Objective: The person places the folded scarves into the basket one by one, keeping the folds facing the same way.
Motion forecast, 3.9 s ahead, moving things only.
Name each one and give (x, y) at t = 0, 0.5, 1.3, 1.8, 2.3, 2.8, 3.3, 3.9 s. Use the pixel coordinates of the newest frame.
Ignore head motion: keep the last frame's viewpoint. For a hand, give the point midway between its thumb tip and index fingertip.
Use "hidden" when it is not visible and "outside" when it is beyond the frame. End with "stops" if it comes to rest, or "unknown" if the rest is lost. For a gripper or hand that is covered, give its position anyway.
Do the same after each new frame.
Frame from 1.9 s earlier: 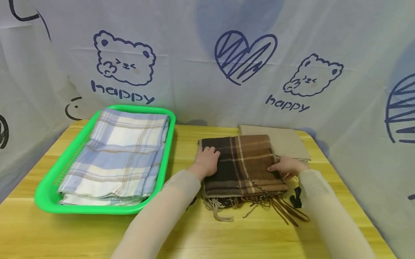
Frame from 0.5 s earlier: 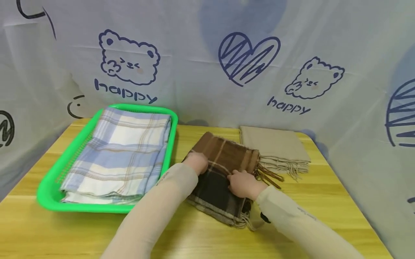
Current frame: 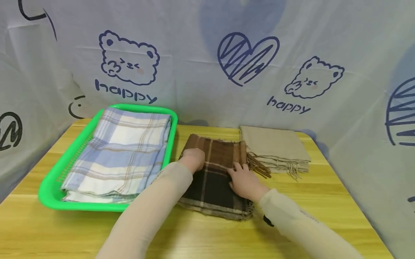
brown plaid scarf: (215, 175) (211, 170) (210, 166) (218, 154) (221, 141) (217, 132) (199, 126) (158, 124)
left hand: (199, 163) (196, 159) (184, 150) (195, 142) (191, 126) (188, 114) (171, 106) (132, 104)
right hand: (226, 176) (221, 173) (228, 157) (235, 142) (240, 132) (239, 123) (226, 117) (187, 111)

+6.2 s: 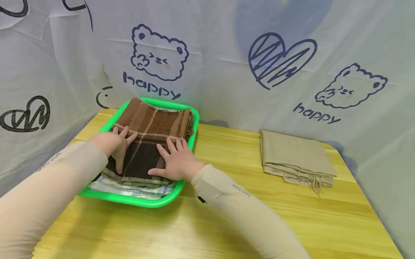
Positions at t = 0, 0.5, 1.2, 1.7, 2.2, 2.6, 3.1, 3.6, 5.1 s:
beige scarf: (296, 156) (296, 156) (296, 156) (296, 156) (298, 156) (290, 162) (283, 166) (277, 169) (254, 175)
left hand: (133, 151) (135, 154) (183, 117) (235, 136) (241, 151) (246, 155) (251, 167) (249, 171) (242, 181)
right hand: (155, 156) (155, 161) (215, 128) (285, 150) (281, 167) (275, 174) (270, 178) (289, 173) (264, 167)

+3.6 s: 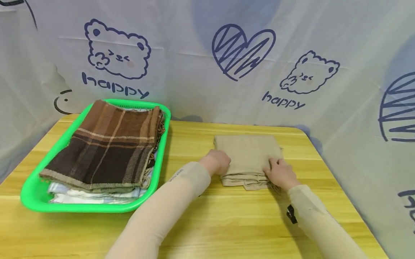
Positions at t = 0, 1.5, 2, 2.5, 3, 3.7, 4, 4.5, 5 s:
beige scarf: (249, 158) (228, 167) (226, 166) (226, 166) (226, 166) (227, 163) (228, 161) (228, 160) (227, 151)
left hand: (224, 163) (218, 174) (213, 163) (203, 154) (199, 155) (201, 151) (201, 149) (200, 147) (199, 137)
right hand: (262, 161) (239, 158) (235, 164) (245, 154) (241, 156) (242, 155) (242, 153) (243, 151) (243, 142)

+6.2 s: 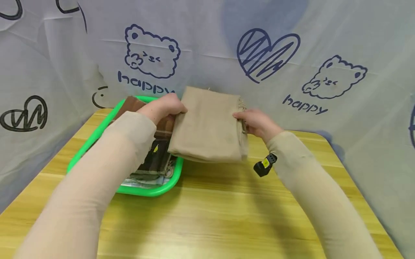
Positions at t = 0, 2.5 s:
beige scarf: (209, 124) (140, 137)
left hand: (183, 112) (124, 121)
right hand: (230, 117) (171, 121)

